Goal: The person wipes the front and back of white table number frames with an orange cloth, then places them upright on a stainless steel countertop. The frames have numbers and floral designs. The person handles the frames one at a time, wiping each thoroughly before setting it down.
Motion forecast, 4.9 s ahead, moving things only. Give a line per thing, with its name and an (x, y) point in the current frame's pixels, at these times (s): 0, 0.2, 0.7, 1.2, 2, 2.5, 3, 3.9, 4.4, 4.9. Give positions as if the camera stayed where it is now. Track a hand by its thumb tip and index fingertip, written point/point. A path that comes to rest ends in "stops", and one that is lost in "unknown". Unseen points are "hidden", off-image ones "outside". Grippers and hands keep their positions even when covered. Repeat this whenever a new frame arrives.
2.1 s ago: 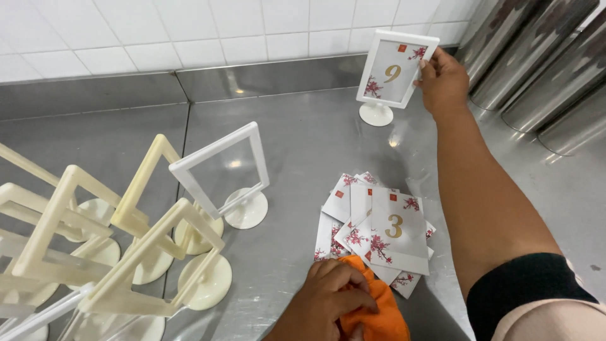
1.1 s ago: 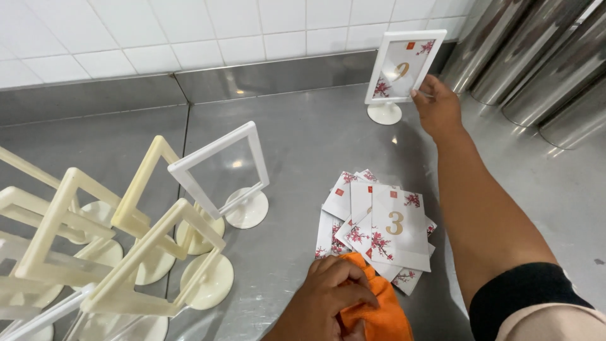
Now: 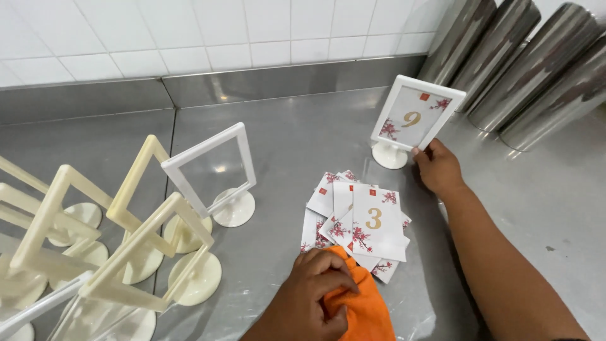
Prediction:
clear plastic sheet: (383, 180) (383, 180) (383, 180) (407, 189) (427, 196) (424, 199) (428, 217) (375, 203) (368, 207) (359, 206)
right hand: (417, 150)/(415, 144) (414, 150)/(415, 156) (382, 179)/(431, 140) (413, 192)/(417, 176) (436, 217)/(426, 176) (437, 219)/(410, 183) (447, 229)/(444, 215) (384, 208)/(387, 181) (367, 231)/(378, 182) (358, 228)/(375, 175)

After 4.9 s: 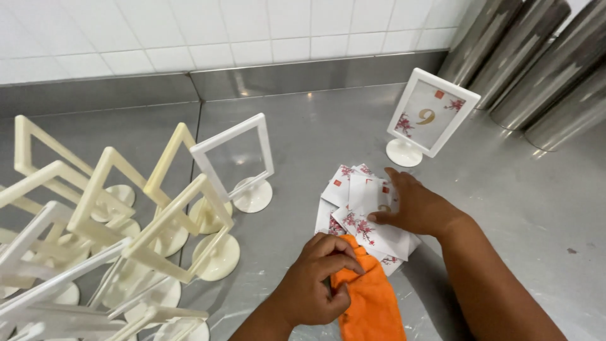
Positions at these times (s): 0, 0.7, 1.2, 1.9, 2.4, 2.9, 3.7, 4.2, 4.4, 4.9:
clear plastic sheet: (371, 199) (372, 201) (368, 233) (362, 228) (379, 209) (380, 208) (383, 206) (383, 208) (385, 205) (382, 200)
left hand: (338, 285)/(361, 273) (353, 287)/(356, 264) (331, 255)/(323, 254) (329, 249)/(317, 264) (327, 244)/(317, 255) (347, 261)/(327, 240) (340, 252)/(328, 239) (341, 256)/(330, 243) (342, 264)/(333, 249) (331, 253)/(318, 243)
right hand: (369, 219)/(388, 169) (371, 212)/(387, 162) (364, 288)/(341, 233) (364, 233)/(360, 219) (383, 223)/(395, 189) (390, 227)/(398, 190) (393, 223)/(406, 179) (398, 222)/(406, 176) (403, 220)/(411, 167) (399, 193)/(402, 181)

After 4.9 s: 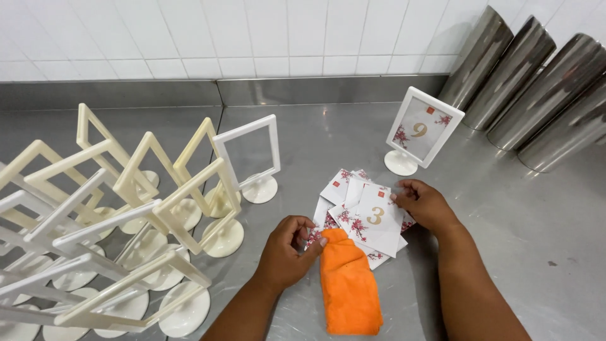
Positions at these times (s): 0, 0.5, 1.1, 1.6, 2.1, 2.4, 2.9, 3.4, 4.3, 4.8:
orange cloth: (349, 283) (349, 283) (349, 283) (343, 285) (350, 297) (371, 269) (351, 218) (318, 236) (334, 217) (332, 215)
clear plastic sheet: (377, 204) (396, 190) (326, 225) (279, 218) (277, 206) (281, 209) (299, 223) (304, 236) (312, 226) (307, 227)
left hand: (323, 241)/(313, 232) (321, 235)/(312, 227) (309, 227)/(324, 201) (269, 210)/(278, 175) (271, 215)/(274, 174) (273, 215)/(278, 176) (292, 212)/(307, 190) (289, 216)/(329, 215) (291, 210)/(330, 207) (281, 202)/(316, 192)
right hand: (392, 197)/(396, 188) (414, 182)/(413, 178) (342, 219)/(347, 192) (346, 288)/(325, 258) (359, 297)/(340, 280) (385, 276)/(384, 238) (347, 246)/(355, 208) (311, 256)/(313, 218) (332, 232)/(333, 197) (335, 236)/(328, 198)

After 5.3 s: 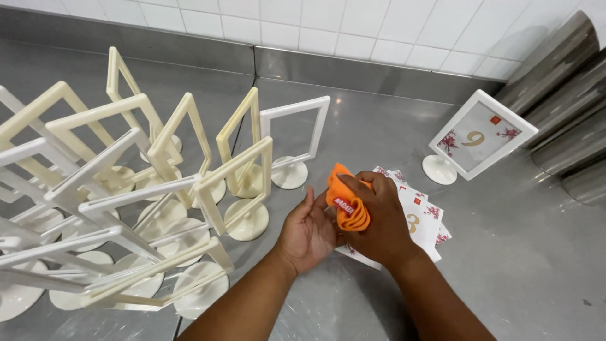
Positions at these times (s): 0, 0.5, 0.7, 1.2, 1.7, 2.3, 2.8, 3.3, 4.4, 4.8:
orange cloth: (347, 199) (357, 200) (323, 244) (328, 242) (325, 243) (329, 236) (333, 233) (376, 196) (334, 227) (319, 250)
clear plastic sheet: (329, 210) (334, 214) (336, 209) (333, 207) (334, 207) (329, 214) (327, 216) (337, 224) (322, 220) (326, 220)
left hand: (311, 186)/(349, 183) (313, 188)/(346, 180) (308, 186)/(348, 180) (312, 186)/(346, 180) (311, 186)/(345, 179) (303, 187)/(339, 180) (315, 193)/(341, 180) (333, 211)/(336, 185) (299, 183)/(345, 183) (297, 180)/(346, 178)
right hand: (335, 223)/(342, 179) (347, 213)/(355, 178) (314, 260)/(309, 225) (317, 255)/(313, 220) (316, 257)/(310, 225) (321, 254)/(316, 214) (325, 250)/(320, 213) (370, 193)/(377, 174) (325, 247)/(326, 209) (307, 270)/(305, 233)

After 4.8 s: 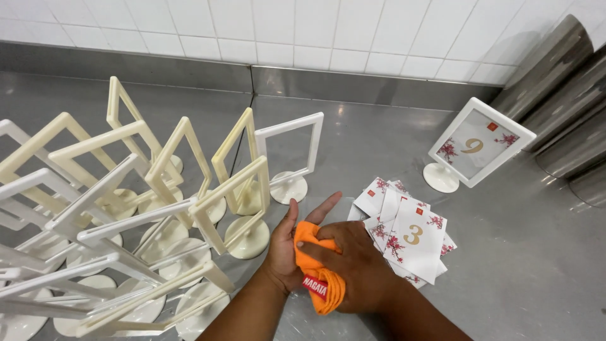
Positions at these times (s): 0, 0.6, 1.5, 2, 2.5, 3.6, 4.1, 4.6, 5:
orange cloth: (318, 267) (327, 253) (324, 260) (330, 246) (346, 225) (325, 260) (330, 251) (363, 213) (372, 210)
clear plastic sheet: (324, 237) (316, 236) (319, 237) (317, 240) (323, 240) (313, 239) (310, 239) (326, 237) (340, 238)
left hand: (294, 198)/(343, 193) (294, 200)/(342, 196) (298, 200)/(346, 198) (298, 202)/(346, 200) (301, 204)/(351, 205) (280, 198)/(334, 192) (280, 198)/(333, 191) (313, 211)/(340, 192) (333, 222)/(319, 201)
right hand: (307, 288)/(303, 251) (322, 272)/(315, 234) (315, 280)/(309, 239) (321, 274)/(320, 224) (334, 260)/(342, 204) (315, 284)/(312, 243) (321, 278)/(319, 234) (354, 224)/(359, 194) (360, 217)/(368, 188)

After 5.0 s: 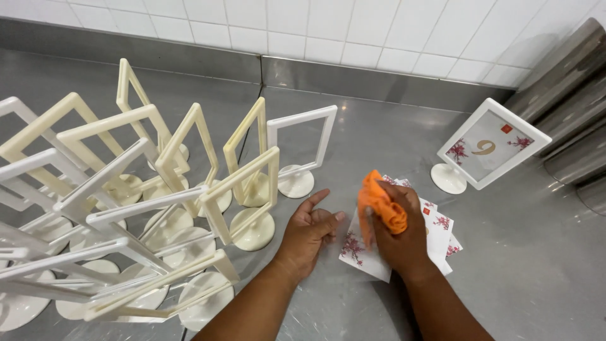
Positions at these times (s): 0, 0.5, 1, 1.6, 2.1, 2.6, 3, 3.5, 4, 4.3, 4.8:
orange cloth: (381, 206) (336, 243) (339, 240) (323, 262) (321, 264) (321, 261) (351, 225) (347, 228) (347, 234) (331, 272) (325, 257)
clear plastic sheet: (347, 232) (328, 226) (338, 242) (335, 234) (335, 235) (334, 233) (330, 237) (328, 238) (319, 231) (318, 217) (331, 228)
left hand: (341, 216)/(326, 194) (305, 194)/(350, 192) (307, 197)/(362, 219) (301, 189)/(363, 202) (312, 192)/(365, 203) (306, 191)/(364, 200) (310, 195)/(363, 205) (304, 194)/(360, 203) (292, 189)/(344, 184) (283, 188)/(336, 180) (307, 192)/(360, 195)
right hand: (369, 212)/(378, 183) (324, 267)/(323, 226) (322, 271)/(328, 221) (313, 283)/(308, 245) (306, 287)/(307, 247) (305, 290)/(308, 240) (339, 255)/(349, 202) (338, 255)/(342, 206) (341, 257)/(343, 211) (317, 294)/(313, 253) (314, 273)/(312, 235)

